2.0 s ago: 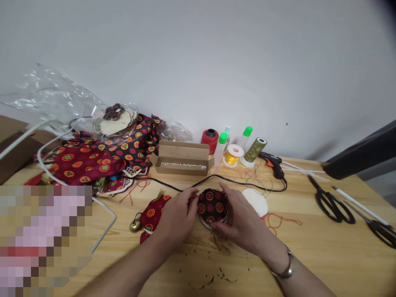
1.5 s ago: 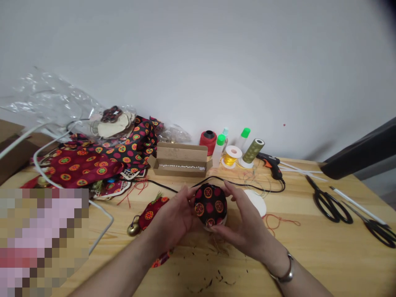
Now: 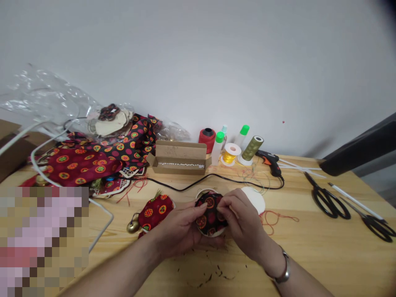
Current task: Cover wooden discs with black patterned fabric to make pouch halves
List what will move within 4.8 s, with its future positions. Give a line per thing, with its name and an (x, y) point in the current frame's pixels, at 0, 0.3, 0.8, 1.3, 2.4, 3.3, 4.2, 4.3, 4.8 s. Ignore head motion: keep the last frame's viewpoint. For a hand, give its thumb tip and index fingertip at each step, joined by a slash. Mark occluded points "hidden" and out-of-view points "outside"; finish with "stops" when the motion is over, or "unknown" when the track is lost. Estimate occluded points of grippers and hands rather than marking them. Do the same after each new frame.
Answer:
black patterned fabric circle: (211, 213) (211, 214) (213, 218) (219, 236) (218, 239) (216, 225) (208, 208) stops
left hand: (208, 205)/(219, 206) (212, 213)/(220, 208) (213, 222)/(220, 209) (216, 245)/(230, 220) (217, 250)/(231, 225) (215, 231)/(224, 215) (209, 212)/(215, 197) stops
right hand: (223, 206)/(220, 214) (223, 206)/(221, 213) (225, 204)/(224, 212) (222, 210)/(219, 209) (220, 210)/(220, 216) (225, 202)/(226, 210) (248, 188)/(250, 196) (227, 201)/(227, 200) (254, 182)/(256, 190)

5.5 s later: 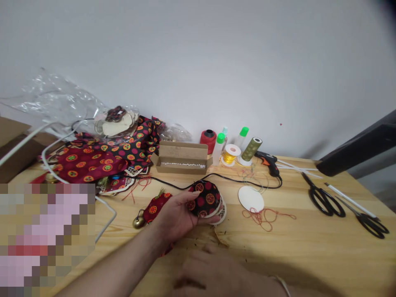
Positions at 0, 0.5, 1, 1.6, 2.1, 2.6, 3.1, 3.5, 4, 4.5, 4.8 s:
left hand: (199, 194)/(209, 188) (205, 202)/(209, 193) (207, 194)/(210, 190) (206, 194)/(211, 189) (212, 204)/(215, 192) (214, 206)/(217, 195) (208, 198)/(212, 187) (209, 199)/(212, 190) (210, 201)/(210, 189) (211, 198)/(216, 192) (203, 190)/(213, 187)
right hand: outside/(178, 291) (205, 218)/(203, 217) (203, 238)/(206, 243) (208, 218)/(205, 217) (211, 215)/(206, 222) (213, 218)/(209, 227) (196, 279)/(209, 273) (219, 208)/(218, 209) (221, 200)/(219, 197) (224, 196)/(221, 199) (226, 193)/(224, 198)

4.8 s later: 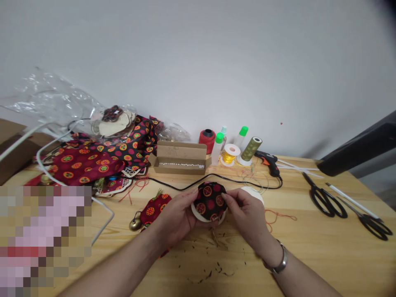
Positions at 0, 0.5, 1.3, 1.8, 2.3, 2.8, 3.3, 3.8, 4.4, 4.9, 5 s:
black patterned fabric circle: (210, 201) (220, 192) (217, 200) (227, 189) (227, 204) (215, 201) (215, 215) (225, 211) (224, 208) (216, 217) (218, 219)
left hand: (201, 191)/(211, 188) (202, 190)/(213, 187) (206, 195)/(212, 191) (204, 193)/(210, 191) (209, 203)/(216, 189) (206, 199)/(210, 199) (206, 197)/(215, 200) (203, 189)/(206, 190) (204, 198)/(204, 179) (212, 205)/(208, 208) (214, 208)/(212, 207)
right hand: (225, 194)/(223, 199) (231, 185)/(231, 186) (229, 189)/(226, 189) (242, 179)/(240, 185) (241, 187)/(237, 187) (228, 191)/(225, 193) (218, 207)/(219, 207) (227, 206)/(227, 209) (225, 195)/(226, 196) (218, 202)/(221, 206) (217, 205)/(221, 209)

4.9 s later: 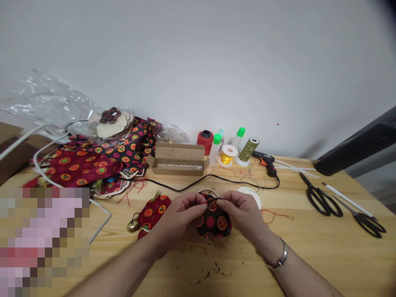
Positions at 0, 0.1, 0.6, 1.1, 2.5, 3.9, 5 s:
black patterned fabric circle: (213, 218) (216, 220) (212, 220) (208, 220) (205, 209) (207, 212) (213, 203)
left hand: (209, 205)/(205, 209) (211, 209)/(210, 207) (212, 210)/(215, 211) (213, 210)/(216, 209) (205, 198)/(211, 196) (210, 210)/(216, 197) (208, 204)/(214, 192)
right hand: (215, 202)/(218, 207) (214, 205)/(218, 210) (214, 202)/(218, 210) (216, 206)/(212, 206) (221, 228)/(229, 245) (214, 222)/(206, 225) (222, 192)/(222, 195)

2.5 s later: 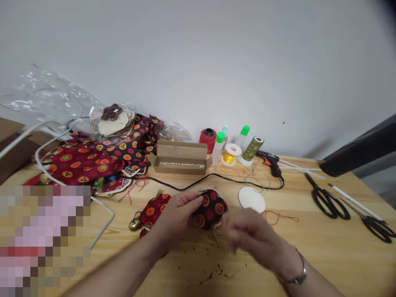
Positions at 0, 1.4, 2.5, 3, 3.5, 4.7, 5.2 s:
black patterned fabric circle: (209, 210) (210, 212) (217, 203) (204, 200) (199, 209) stops
black scissors: (324, 197) (324, 197) (324, 197) (324, 197) (321, 195) (238, 218) (232, 222)
left hand: (208, 198)/(215, 195) (214, 210)/(219, 197) (211, 204)/(217, 191) (203, 194)/(201, 187) (204, 199)/(199, 193) (203, 196)/(203, 193) (205, 195)/(206, 193)
right hand: (225, 230)/(233, 247) (217, 223)/(210, 226) (226, 193)/(226, 195) (227, 201)/(225, 201) (335, 204)/(332, 212) (228, 228)/(223, 215) (225, 234)/(226, 228)

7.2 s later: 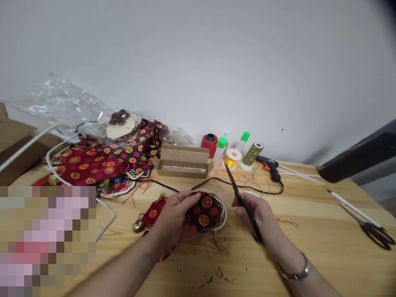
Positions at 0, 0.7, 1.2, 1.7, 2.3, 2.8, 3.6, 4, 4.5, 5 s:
black patterned fabric circle: (203, 211) (204, 210) (203, 210) (202, 210) (203, 212) (204, 215) (204, 218) (206, 219) (214, 239) (211, 211)
black scissors: (243, 203) (234, 222) (232, 222) (232, 221) (236, 216) (235, 223) (234, 222) (242, 208) (239, 211) (248, 202)
left hand: (204, 195)/(206, 198) (208, 199)/(209, 196) (208, 199)/(210, 195) (208, 200)/(209, 196) (208, 200)/(211, 199) (210, 201)/(213, 199) (211, 205)/(213, 201) (212, 207)/(215, 206) (222, 236)/(221, 230) (211, 206)/(212, 203)
right hand: (229, 210)/(234, 210) (223, 233)/(228, 222) (223, 234)/(229, 226) (224, 233)/(229, 233) (226, 222)/(233, 222) (223, 234)/(229, 226) (224, 229)/(228, 232) (227, 215)/(237, 216) (222, 219)/(228, 217) (229, 205)/(237, 206)

